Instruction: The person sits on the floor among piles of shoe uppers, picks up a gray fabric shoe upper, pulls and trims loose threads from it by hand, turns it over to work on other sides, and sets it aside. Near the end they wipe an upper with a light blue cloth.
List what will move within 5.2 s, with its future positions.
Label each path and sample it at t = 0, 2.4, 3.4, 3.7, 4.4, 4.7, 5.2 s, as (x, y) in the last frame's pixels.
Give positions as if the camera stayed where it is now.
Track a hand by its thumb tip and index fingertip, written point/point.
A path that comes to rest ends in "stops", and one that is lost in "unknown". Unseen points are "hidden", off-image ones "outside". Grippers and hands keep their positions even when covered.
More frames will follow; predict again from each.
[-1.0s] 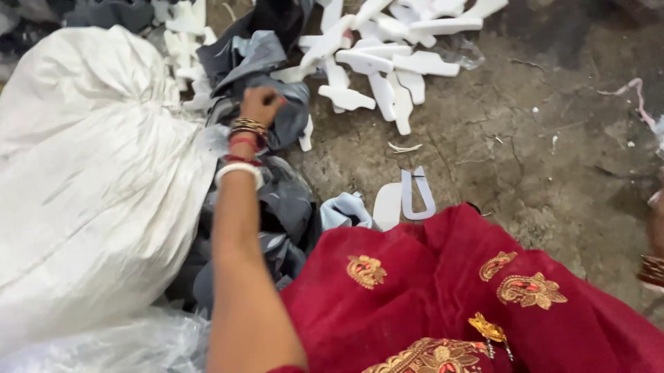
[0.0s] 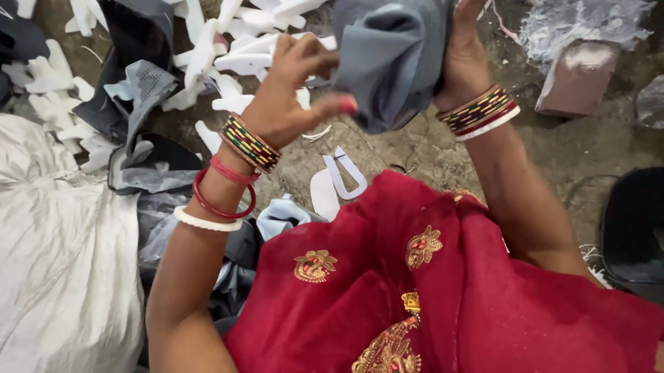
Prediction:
gray fabric shoe upper: (392, 60) (358, 39) (388, 18) (372, 30) (349, 20) (307, 21) (228, 36)
flat white curved insert piece: hidden (395, 53) hidden hidden (351, 75) outside outside
left hand: (351, 91)/(344, 65) (375, 29)/(359, 31) unknown
right hand: (478, 0)/outside (416, 84)/(405, 74) (393, 21)/(392, 18) (370, 42)/(367, 35) (381, 68)/(373, 63) outside (248, 100)/(240, 43)

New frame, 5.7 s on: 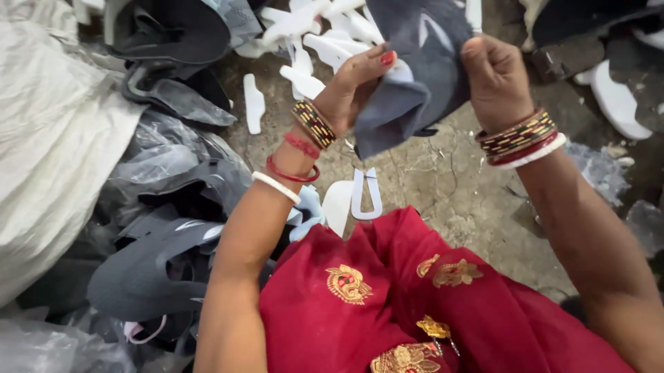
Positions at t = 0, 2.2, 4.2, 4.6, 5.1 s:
gray fabric shoe upper: (415, 73) (447, 90) (437, 114) (410, 111) hidden
gray shoe upper with white stripes: (168, 29) (168, 29) (168, 29) (168, 29) (195, 58)
left hand: (385, 54)/(403, 54) (407, 101)/(406, 66) (394, 119)/(401, 85) (396, 143)/(420, 121) (215, 76)/(210, 67)

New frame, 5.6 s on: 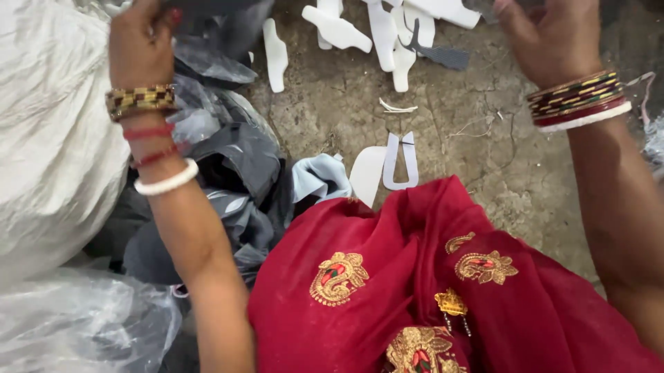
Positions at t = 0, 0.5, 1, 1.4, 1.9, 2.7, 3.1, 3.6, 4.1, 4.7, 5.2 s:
gray shoe upper with white stripes: (213, 21) (345, 62) (435, 70) (414, 71) (395, 49) (382, 116) (383, 97) (386, 50) (409, 46) (382, 52) (381, 53)
left hand: (168, 17)/(170, 1) outside (398, 68)/(408, 17) (386, 95)/(394, 40) (392, 25)/(370, 6) (358, 40)/(372, 53) (360, 46)/(384, 51) (368, 21)/outside (389, 46)/(334, 4) (327, 13)/outside (298, 21)/outside
right hand: (509, 2)/outside (378, 84)/(384, 40) (490, 16)/(460, 18) (467, 48)/(445, 42) (428, 162)/(409, 103) (404, 150)/(371, 112) (410, 137)/(393, 94) (433, 93)/(446, 84) (392, 105)/(379, 75) (411, 98)/(431, 94) (424, 95)/(417, 106)

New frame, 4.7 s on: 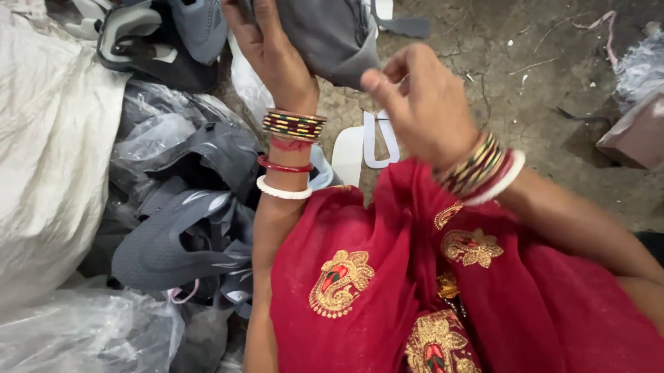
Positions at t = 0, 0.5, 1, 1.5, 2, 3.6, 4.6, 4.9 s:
gray shoe upper with white stripes: (327, 39) (325, 41) (327, 45) outside hidden hidden hidden hidden
gray knit shoe upper with light blue lining: (199, 29) (199, 29) (199, 29) (190, 26) outside (445, 38) (518, 73) (504, 66)
left hand: (266, 4)/outside (237, 18)/outside (264, 13)/(275, 0) (225, 54)/(173, 1) outside (367, 37)/(407, 18) (402, 107)/(396, 40) (451, 131)/(452, 80)
right hand: (371, 82)/(391, 75) (384, 76)/(380, 89) (366, 84)/(388, 7) outside (396, 16)/outside (511, 7)/outside (597, 4)/outside (547, 24)/(515, 14)

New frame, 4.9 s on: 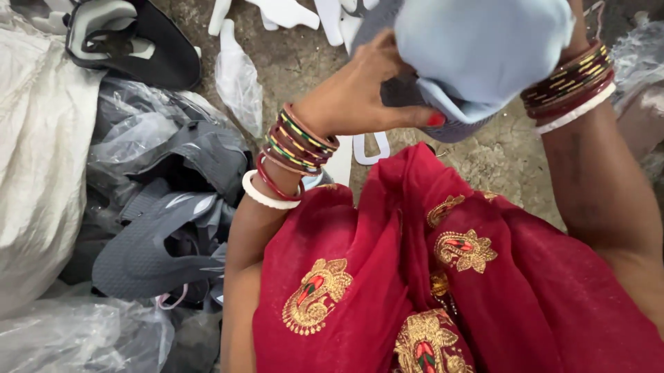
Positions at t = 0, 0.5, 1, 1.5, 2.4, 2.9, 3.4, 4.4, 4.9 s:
gray knit shoe upper with light blue lining: (472, 60) (438, 76) (419, 53) (418, 52) (394, 37) (372, 50) (354, 38) (431, 14) hidden
left hand: (431, 125)/(432, 71) (440, 88)/(430, 62) (398, 118)/(407, 57) (401, 72)/(409, 38) (334, 30)/(340, 26) (352, 69)/(348, 34) (328, 47)/(313, 36) (391, 99)/(438, 53) (213, 45)/(192, 30)
right hand: (530, 7)/outside (475, 15)/(458, 16) (499, 35)/(500, 46) (487, 21)/(463, 18) (428, 54)/(449, 8) (407, 60)/(395, 20) (359, 95)/(351, 50) outside unknown

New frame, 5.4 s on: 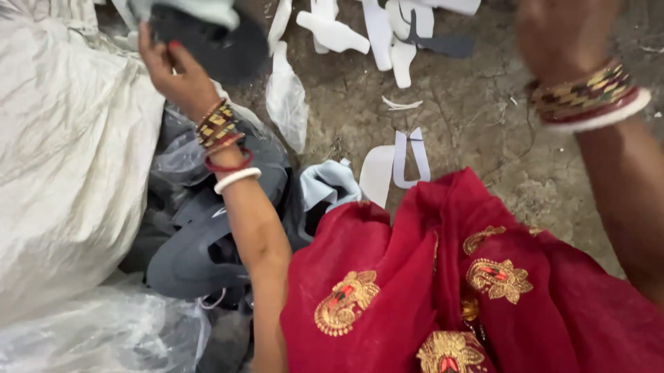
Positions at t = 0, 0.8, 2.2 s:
dark gray shoe upper with padded collar: (202, 36) (521, 39) (470, 67)
left hand: (173, 45)/(141, 21) (356, 112)/(370, 105) (398, 93)/(394, 98)
right hand: outside (475, 34)/(455, 32) (450, 103)/(472, 67)

